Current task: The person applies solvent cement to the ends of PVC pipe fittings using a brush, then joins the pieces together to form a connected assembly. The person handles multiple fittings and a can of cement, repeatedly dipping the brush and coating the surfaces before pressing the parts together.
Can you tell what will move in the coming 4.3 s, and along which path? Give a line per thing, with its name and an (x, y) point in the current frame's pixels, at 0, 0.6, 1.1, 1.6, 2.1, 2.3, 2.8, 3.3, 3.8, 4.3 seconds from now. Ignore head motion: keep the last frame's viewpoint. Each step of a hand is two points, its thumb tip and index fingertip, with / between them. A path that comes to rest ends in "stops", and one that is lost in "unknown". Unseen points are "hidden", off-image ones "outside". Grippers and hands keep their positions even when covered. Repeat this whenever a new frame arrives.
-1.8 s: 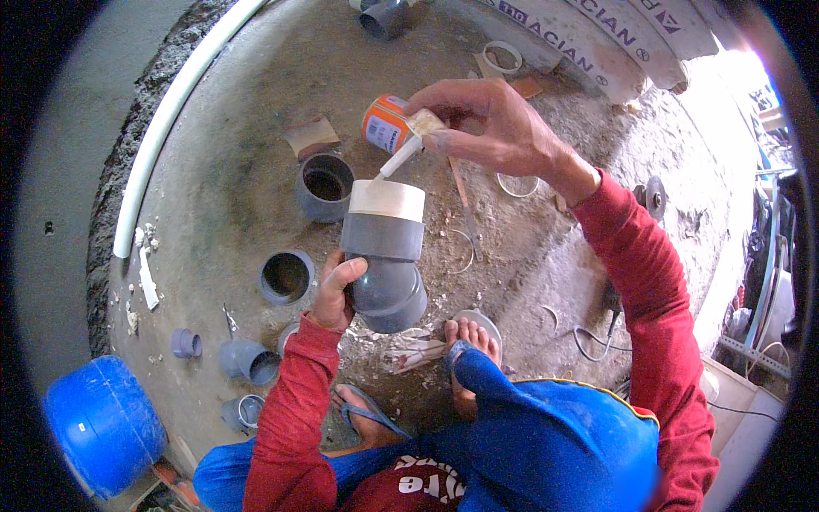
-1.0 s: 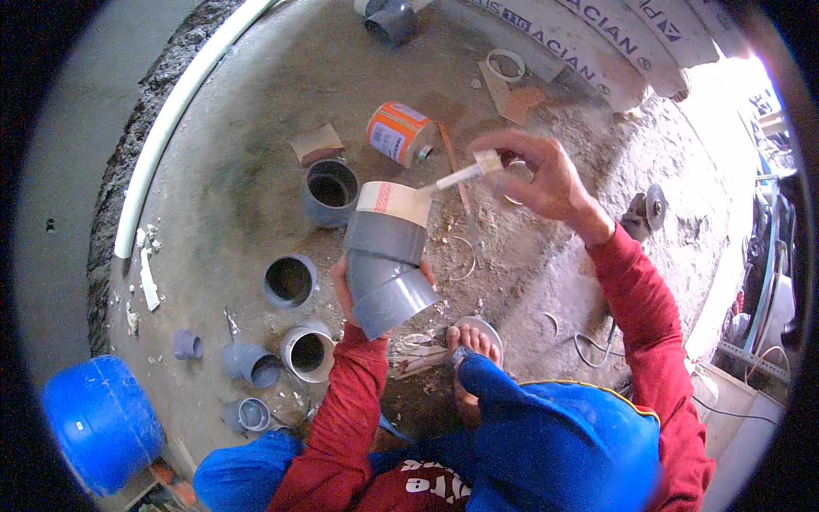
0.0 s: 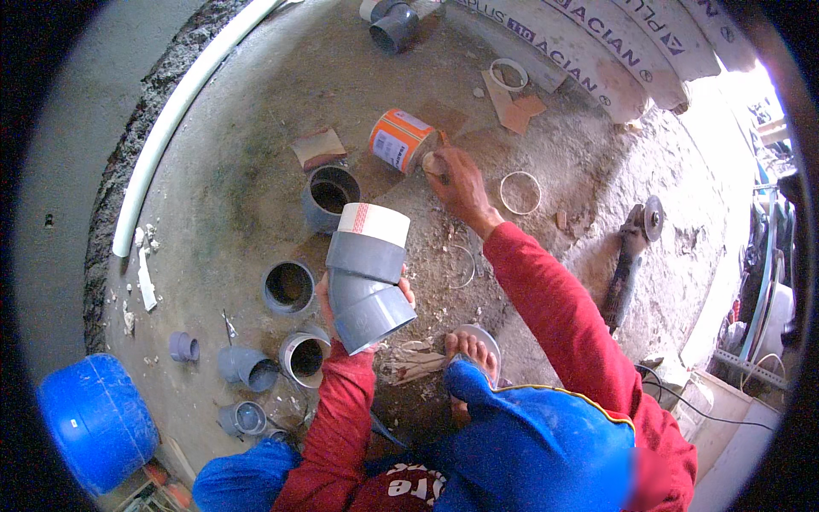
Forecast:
gray PVC elbow with white pipe stub: (366, 275) (406, 248) (427, 226) (428, 231) (419, 236) (418, 237) (413, 239) (412, 241) (407, 237) (412, 242)
white cement cap with applicator brush: (433, 163) (454, 159) (476, 170) (459, 169) (472, 177) (479, 187) (473, 184) (472, 194) (489, 186) (473, 193)
left hand: (317, 272)/(392, 257) (361, 247)/(416, 235) (388, 223)/(436, 210) (382, 230)/(445, 221) (371, 241)/(436, 215) (370, 246)/(439, 220) (368, 245)/(437, 219) (392, 238)/(445, 226) (369, 240)/(440, 223) (362, 244)/(436, 223)
right hand: (431, 173)/(437, 152) (461, 164)/(470, 150) (492, 172)/(495, 161) (473, 177)/(482, 156) (487, 189)/(495, 171) (489, 190)/(495, 171) (486, 195)/(494, 169) (488, 210)/(493, 185) (498, 198)/(505, 176) (487, 206)/(492, 179)

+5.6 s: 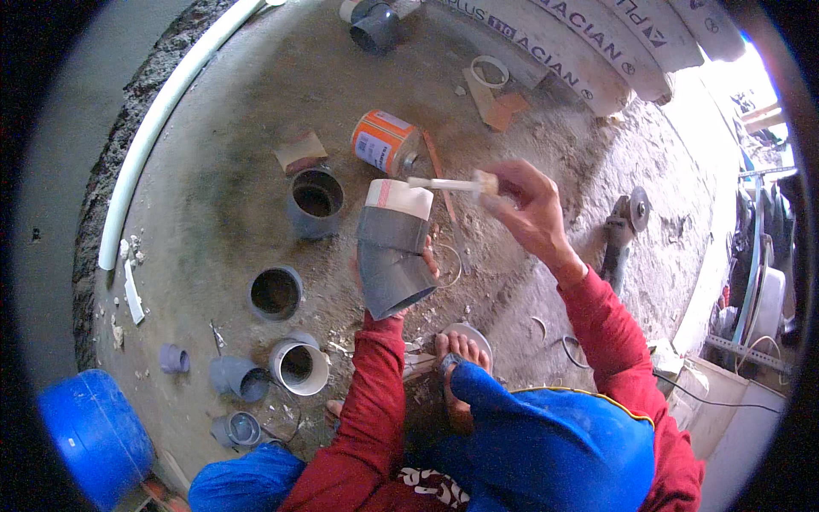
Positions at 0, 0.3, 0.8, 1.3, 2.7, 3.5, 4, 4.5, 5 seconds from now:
gray PVC elbow with white pipe stub: (393, 247) (395, 248) (399, 250) (420, 233) (400, 257) (386, 263) (371, 272) (366, 274) (388, 252)
white cement cap with applicator brush: (465, 186) (472, 185) (485, 161) (457, 216) (455, 190) (446, 199) (468, 174) (424, 161) (441, 159)
left hand: (352, 243)/(413, 228) (343, 246)/(415, 230) (348, 250)/(418, 236) (377, 238)/(406, 221) (359, 254)/(430, 250) (363, 270)/(428, 258) (353, 276)/(412, 263) (333, 283)/(406, 267) (375, 258)/(422, 250)
right hand: (483, 198)/(483, 176) (488, 196)/(485, 171) (505, 172)/(502, 151) (467, 236)/(478, 201) (477, 194)/(476, 177) (465, 200)/(459, 183) (478, 183)/(483, 165) (421, 169)/(428, 151) (447, 162)/(454, 150)

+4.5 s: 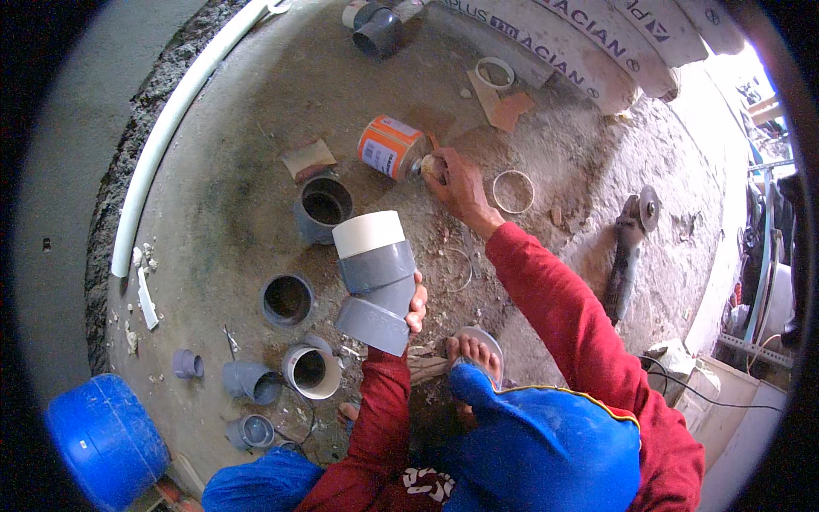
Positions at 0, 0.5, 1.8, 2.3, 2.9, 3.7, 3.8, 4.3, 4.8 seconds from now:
gray PVC elbow with white pipe stub: (376, 280) (399, 257) (427, 240) (429, 243) (407, 249) (427, 249) (427, 243) stops
white cement cap with applicator brush: (433, 165) (448, 163) (447, 182) (458, 184) (476, 189) (448, 185) (469, 175) (460, 176) (451, 190)
left hand: (345, 290)/(416, 273) (386, 263)/(432, 255) (390, 242)/(450, 242) (387, 245)/(442, 242) (390, 259)/(443, 245) (394, 251)/(419, 241) (400, 246)/(421, 238) (433, 242)/(417, 233) (435, 244)/(405, 239)
right hand: (429, 174)/(436, 155) (456, 166)/(462, 153) (466, 189)/(465, 161) (471, 193)/(474, 163) (490, 192)/(487, 175) (470, 193)/(467, 157) (482, 186)/(480, 152) (480, 189)/(481, 157) (474, 196)/(475, 166)

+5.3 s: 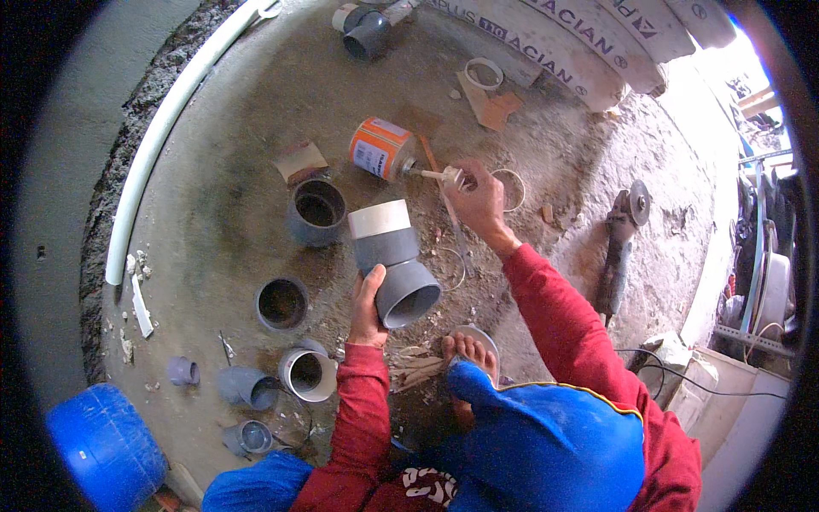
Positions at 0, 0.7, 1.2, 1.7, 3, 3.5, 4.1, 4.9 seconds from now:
gray PVC elbow with white pipe stub: (390, 261) (386, 267) (389, 266) (415, 232) (582, 192) (610, 248) (495, 262) (471, 260)
white cement cap with applicator brush: (442, 175) (413, 169) (410, 166) hidden (410, 166) stops
plain gray PVC elbow: (316, 212) (316, 212) (316, 212) (316, 212) (372, 243) (408, 278) stops
left hand: (377, 268)/(381, 257) (372, 275)/(377, 265) (373, 272)/(381, 263) (406, 258)/(404, 228) (392, 255)/(341, 237) (417, 288)/(380, 261) (419, 290)/(382, 257) (423, 286)/(383, 255)
right hand: (451, 181)/(458, 166) (408, 175)/(420, 157) (415, 179)/(432, 155) (477, 225)/(427, 245) (624, 237)/(573, 213) (616, 309)/(620, 244) (526, 282)/(515, 225) (514, 276)/(488, 233)

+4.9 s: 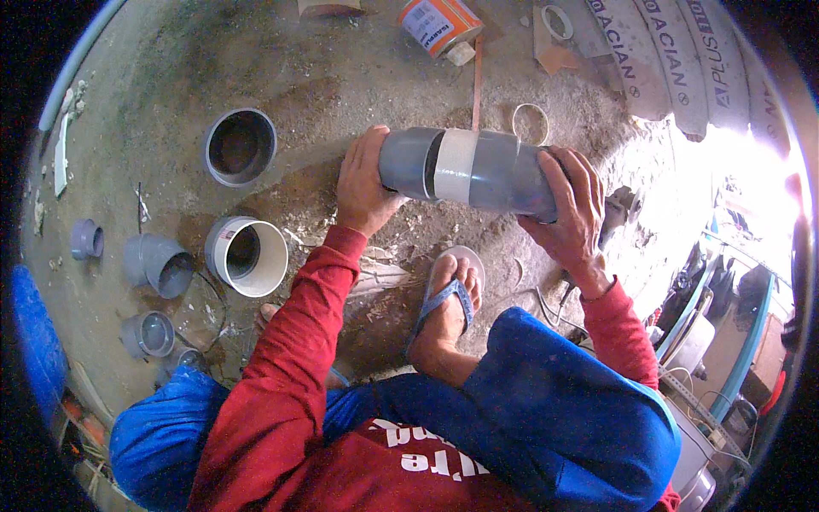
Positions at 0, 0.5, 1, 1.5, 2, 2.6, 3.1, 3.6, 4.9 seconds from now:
gray PVC elbow with white pipe stub: (499, 173) (493, 174) (490, 174) (490, 174) (486, 172) (482, 170) (480, 170) (476, 170) (467, 170)
left hand: (410, 183)/(386, 129) (406, 187)/(386, 129) (408, 185)/(387, 131) (410, 183)/(388, 128) (412, 184)/(386, 130) (414, 183)/(389, 131) (414, 180)/(389, 131) (423, 178)/(392, 130) (414, 187)/(406, 132)
right hand: (529, 210)/(544, 155) (524, 215)/(526, 161) (524, 218)/(519, 162) (513, 219)/(516, 151) (502, 218)/(507, 145) (493, 215)/(499, 142) (491, 215)/(495, 141) (486, 216)/(489, 140) (477, 213)/(480, 140)

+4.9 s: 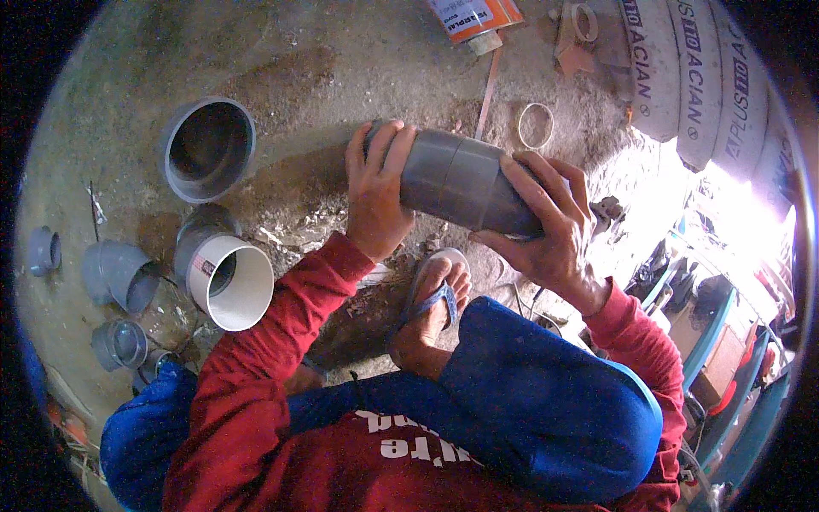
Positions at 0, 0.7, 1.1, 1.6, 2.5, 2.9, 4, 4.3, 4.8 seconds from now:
gray PVC elbow with white pipe stub: (481, 189) (483, 188) (488, 188) (489, 197) (494, 194) (581, 150) hidden hidden hidden
left hand: (409, 184)/(411, 127) (414, 180)/(411, 129) (408, 174)/(408, 126) (407, 189)/(408, 135) (397, 180)/(405, 127) (428, 221)/(421, 115) unknown
right hand: (483, 234)/(503, 162) (482, 234)/(505, 162) (496, 244)/(506, 164) (497, 245)/(505, 181) (495, 242)/(508, 172) (667, 114)/(613, 84) unknown

